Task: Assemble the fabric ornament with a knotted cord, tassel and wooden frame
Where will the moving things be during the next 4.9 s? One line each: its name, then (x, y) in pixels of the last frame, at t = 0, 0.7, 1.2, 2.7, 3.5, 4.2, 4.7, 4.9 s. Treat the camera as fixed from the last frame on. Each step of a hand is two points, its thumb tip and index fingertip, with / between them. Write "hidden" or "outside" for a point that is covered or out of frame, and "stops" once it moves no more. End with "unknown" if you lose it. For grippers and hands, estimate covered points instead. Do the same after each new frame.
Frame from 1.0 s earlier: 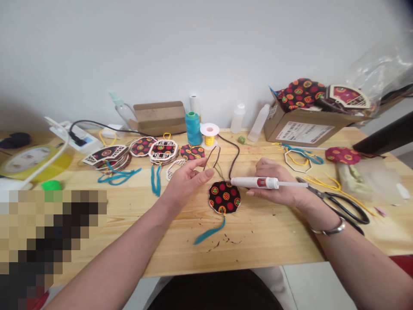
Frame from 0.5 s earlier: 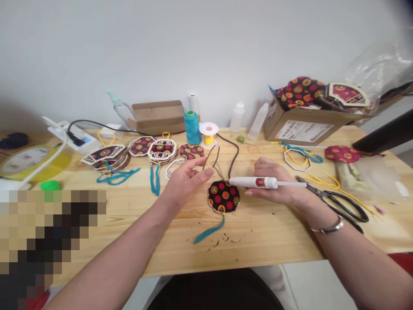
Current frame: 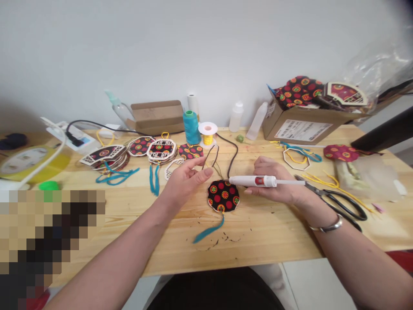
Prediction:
white hot glue gun: (259, 181) (281, 177) (277, 182) (285, 160) (246, 193) (244, 193) (253, 192) (262, 191)
right hand: (245, 192)/(262, 189) (267, 189)/(284, 187) (266, 196)/(280, 193) (264, 165)/(289, 171) (234, 207)/(248, 198) (231, 209)/(247, 198) (240, 210)/(257, 199) (250, 211)/(269, 198)

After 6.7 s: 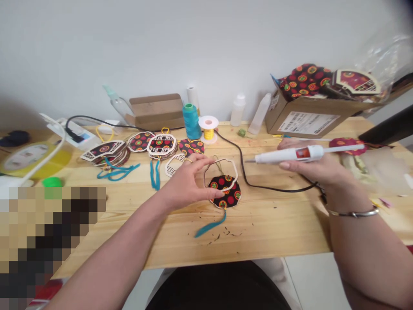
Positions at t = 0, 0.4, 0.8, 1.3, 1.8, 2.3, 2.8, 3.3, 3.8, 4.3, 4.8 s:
white hot glue gun: (297, 154) (298, 141) (271, 151) (265, 157) (271, 159) stops
thin octagonal wooden frame: (221, 176) (225, 189) stops
left hand: (222, 193)/(217, 162) (229, 209)/(224, 176) (229, 210)/(224, 177) (229, 210)/(224, 177) (228, 209)/(221, 171) (222, 207)/(223, 178) stops
right hand: (276, 166)/(293, 165) (276, 145)/(291, 150) (264, 157)/(274, 154) (271, 165)/(267, 151) (248, 183)/(234, 170) (238, 205)/(226, 174) (237, 207)/(226, 176) (237, 205)/(226, 176) (236, 203)/(226, 176) stops

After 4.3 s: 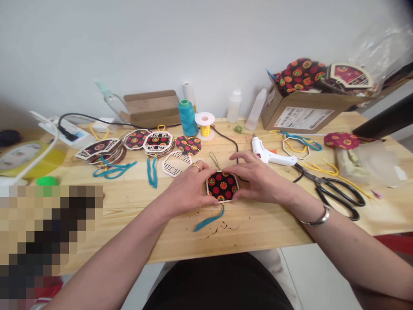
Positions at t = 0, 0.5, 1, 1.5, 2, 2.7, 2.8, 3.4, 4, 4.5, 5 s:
left hand: (221, 201)/(221, 176) (220, 202)/(221, 175) (220, 202)/(219, 175) (219, 201)/(220, 175) (220, 202)/(220, 174) (219, 195)/(220, 173) (219, 198)/(221, 174) (221, 199)/(221, 171) stops
right hand: (232, 197)/(222, 172) (232, 196)/(223, 173) (231, 197)/(223, 172) (232, 197)/(222, 173) (233, 197)/(222, 172) (244, 185)/(229, 190) (244, 189)/(229, 198) (242, 189)/(227, 194) (235, 192)/(225, 171) stops

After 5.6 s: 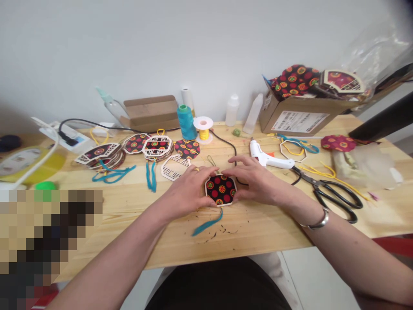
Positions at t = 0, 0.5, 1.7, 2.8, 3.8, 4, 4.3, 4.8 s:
right hand: (233, 196)/(222, 174) (233, 197)/(223, 175) (254, 165)/(243, 163) (229, 181)/(230, 184) (249, 211)/(247, 214) (236, 192)/(228, 186) (234, 188)/(234, 195) unknown

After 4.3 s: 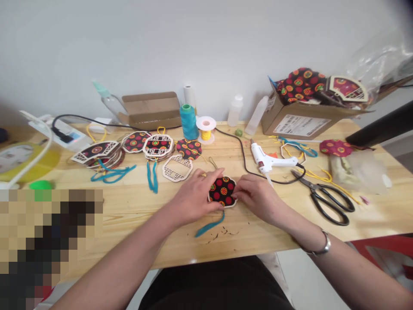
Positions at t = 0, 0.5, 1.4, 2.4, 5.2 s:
left hand: (224, 205)/(226, 169) (223, 205)/(225, 169) (224, 205)/(226, 169) (222, 205)/(225, 169) (226, 226)/(211, 249)

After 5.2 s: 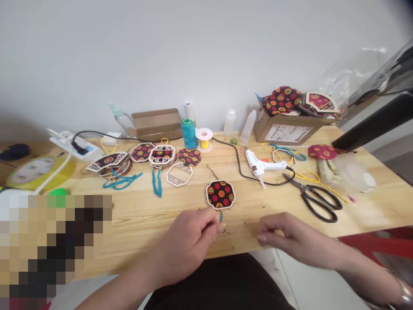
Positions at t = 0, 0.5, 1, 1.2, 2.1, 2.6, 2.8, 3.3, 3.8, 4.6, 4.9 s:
thin octagonal wooden frame: (220, 195) (221, 195) (222, 194) (222, 195) (225, 193) (230, 193) (230, 189) hidden hidden hidden hidden
black patterned fabric ornament with teal tassel: (220, 195) (221, 195) (223, 194) (223, 195) (225, 193) (230, 193) (230, 189) (227, 185) (223, 191) (228, 217) (225, 209)
left hand: (222, 221)/(210, 241) (220, 209)/(211, 176) (226, 209)/(218, 174) (226, 207)/(219, 175) (229, 203)/(217, 170) (233, 205)/(220, 170) (235, 209)/(222, 172) (225, 189)/(225, 193) (219, 194)/(217, 200) (218, 212)/(220, 216) (215, 204)/(214, 209)
right hand: (259, 237)/(264, 247) (249, 186)/(243, 180) (249, 185)/(243, 182) (249, 187)/(243, 182) (243, 191)/(236, 189) (241, 191)/(239, 194) (242, 188)/(240, 193) (237, 201)/(233, 196) (227, 213)/(221, 206) (236, 197)/(236, 200) (229, 175)/(224, 162)

